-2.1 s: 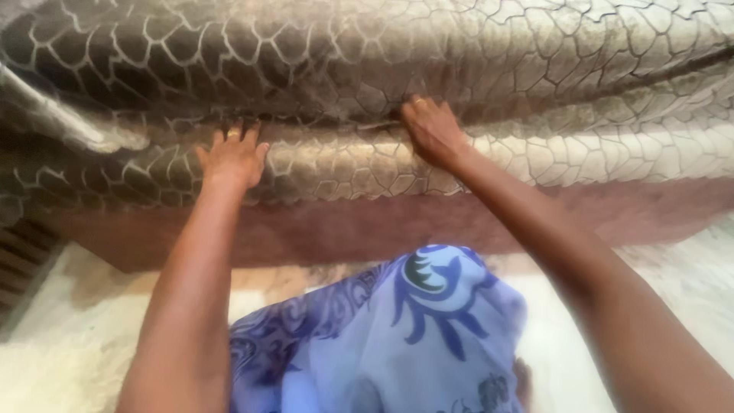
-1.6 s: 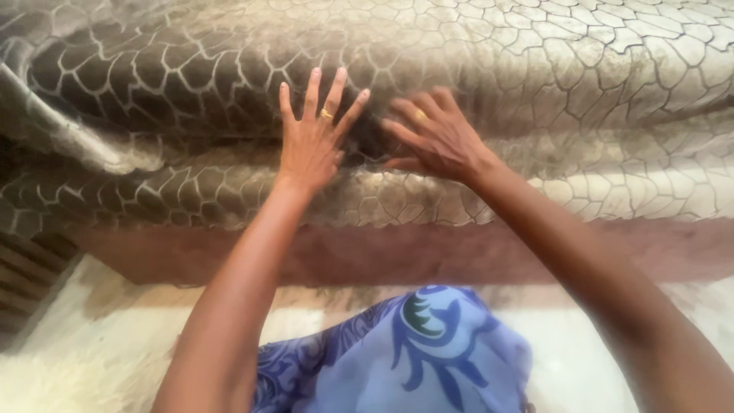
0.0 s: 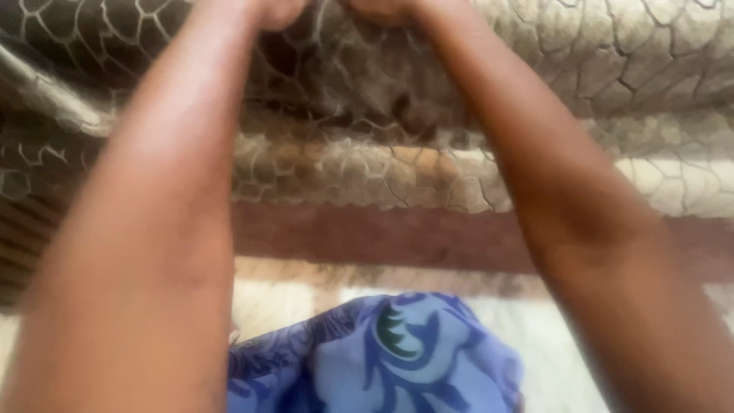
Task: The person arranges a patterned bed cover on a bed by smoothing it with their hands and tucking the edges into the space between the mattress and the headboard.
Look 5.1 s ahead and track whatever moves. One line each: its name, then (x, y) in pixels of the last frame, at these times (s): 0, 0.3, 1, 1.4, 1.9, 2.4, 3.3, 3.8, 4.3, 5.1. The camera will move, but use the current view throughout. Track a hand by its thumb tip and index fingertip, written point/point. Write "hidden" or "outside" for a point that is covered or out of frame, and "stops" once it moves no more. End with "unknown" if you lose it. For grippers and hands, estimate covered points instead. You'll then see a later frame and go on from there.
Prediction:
stone-patterned velvet cover: hidden (339, 134) (310, 179) (294, 172) (280, 148) (263, 100) (319, 60) (294, 54) (267, 60) (294, 68)

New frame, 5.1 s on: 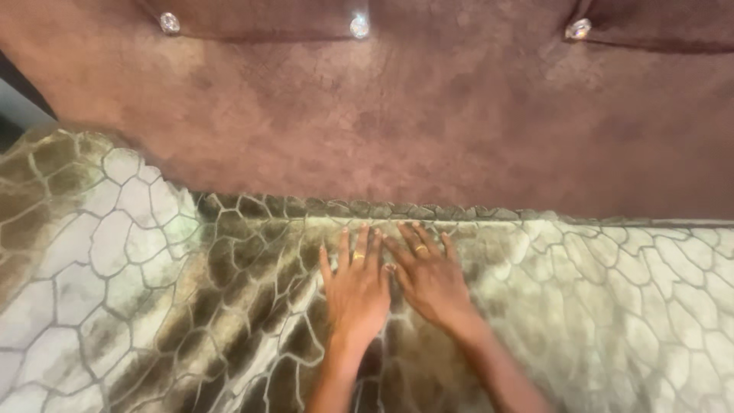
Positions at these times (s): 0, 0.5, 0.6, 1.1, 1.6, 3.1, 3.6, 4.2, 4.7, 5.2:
stone-patterned velvet cover: (367, 304) (376, 355) (377, 363) (371, 377) (352, 389) (394, 390) (400, 383) (394, 379) (359, 378) (325, 385)
left hand: (385, 266)/(374, 233) (387, 277)/(373, 246) (387, 279)/(375, 248) (396, 303)/(390, 265) (390, 302)/(383, 266) (385, 303)/(383, 268) (384, 302)/(380, 269) (381, 306)/(356, 261) (350, 296)/(324, 259) (257, 318)/(238, 283)
right hand: (392, 267)/(387, 234) (394, 273)/(396, 240) (395, 272)/(398, 240) (401, 275)/(402, 244) (395, 296)/(399, 262) (392, 299)/(396, 264) (430, 284)/(447, 244) (472, 266)/(492, 239) (469, 264)/(489, 235) (462, 262)/(482, 234)

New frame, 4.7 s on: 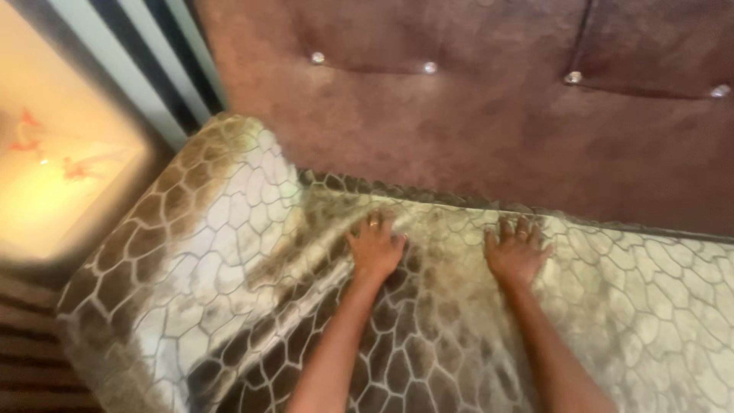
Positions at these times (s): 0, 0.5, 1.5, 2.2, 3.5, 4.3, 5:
stone-patterned velvet cover: (401, 298) (378, 299) (360, 264) (350, 266) (312, 276) (293, 276) (270, 262)
left hand: (404, 236)/(388, 213) (343, 240)/(332, 221) (321, 245)/(311, 221) (320, 241)/(310, 218) (167, 183)/(143, 181) (123, 181)/(129, 186) (88, 161)/(82, 160)
right hand: (489, 232)/(507, 216) (484, 230)/(502, 214) (325, 240)/(327, 216) (318, 228)/(327, 204) (324, 216)/(335, 198) (314, 205)/(314, 191) (245, 131)/(247, 124)

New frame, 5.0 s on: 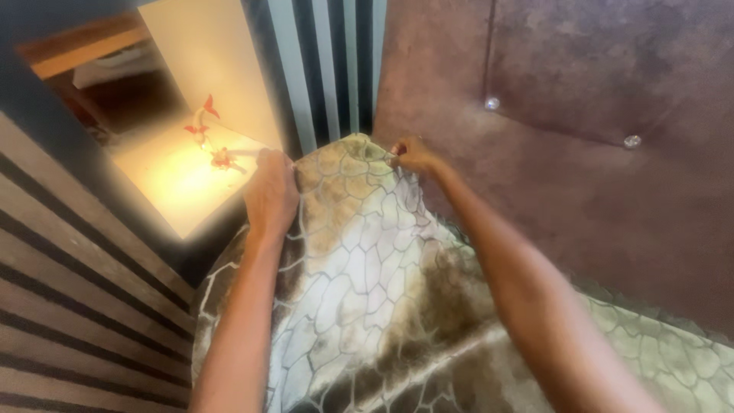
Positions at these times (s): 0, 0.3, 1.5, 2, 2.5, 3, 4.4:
stone-patterned velvet cover: (396, 298) (392, 299) (399, 302) (418, 311) (432, 309) stops
left hand: (290, 165)/(286, 163) (286, 167)/(283, 167) (275, 183)/(274, 183) (272, 187)/(270, 189) (278, 185)/(273, 190) (279, 186)/(276, 190) (261, 181)/(254, 185)
right hand: (391, 163)/(394, 157) (385, 153)/(389, 149) (377, 141)/(373, 126) (427, 203)/(433, 190) (513, 277)/(515, 262) (492, 269)/(499, 253) (532, 267)/(536, 264)

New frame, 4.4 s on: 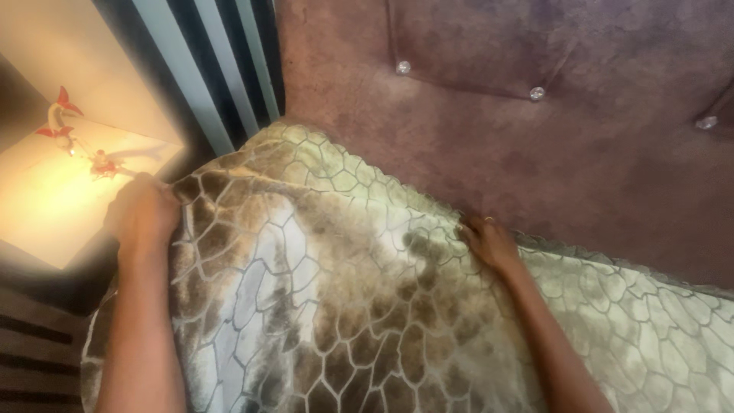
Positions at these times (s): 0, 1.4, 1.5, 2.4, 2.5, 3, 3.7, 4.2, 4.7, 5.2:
stone-patterned velvet cover: (367, 287) (320, 277) (316, 278) (317, 272) (315, 272) (319, 269) (331, 275) (320, 281) (317, 271) (314, 273)
left hand: (158, 183)/(152, 188) (164, 149)/(155, 147) (161, 145)/(148, 140) (187, 145)/(180, 145) (185, 153)/(182, 154) (195, 162)/(205, 173) (168, 209)/(164, 240) (113, 246)/(115, 258) (97, 308)/(110, 294) (70, 320)/(73, 310)
right hand: (461, 228)/(466, 224) (287, 124)/(291, 116) (282, 121)/(287, 108) (259, 106)/(247, 97) (238, 131)/(230, 131) (205, 165)/(202, 163) (206, 162)/(214, 163) (206, 164)/(216, 170) (209, 160)/(218, 164) (206, 160)/(216, 162)

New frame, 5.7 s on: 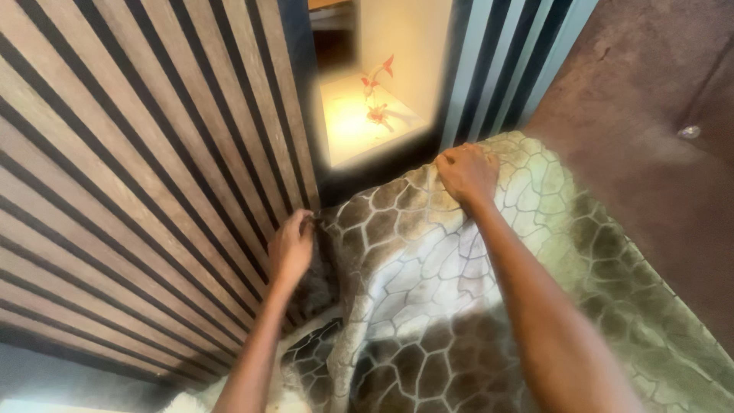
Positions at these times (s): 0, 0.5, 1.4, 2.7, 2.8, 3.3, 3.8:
stone-patterned velvet cover: (487, 287) (492, 287) (496, 289) (454, 274) (456, 273) (471, 280) (483, 288)
left hand: (309, 221)/(309, 212) (403, 205)/(387, 175) (402, 229)/(368, 190) (446, 189)/(435, 163) (445, 183)/(433, 164) (448, 169)/(433, 171) (465, 168)/(467, 151)
right hand: (441, 157)/(441, 163) (441, 158)/(442, 162) (447, 157)/(448, 157) (458, 152)/(461, 151) (458, 151)/(461, 149) (463, 155)/(462, 153) (470, 164)/(466, 155)

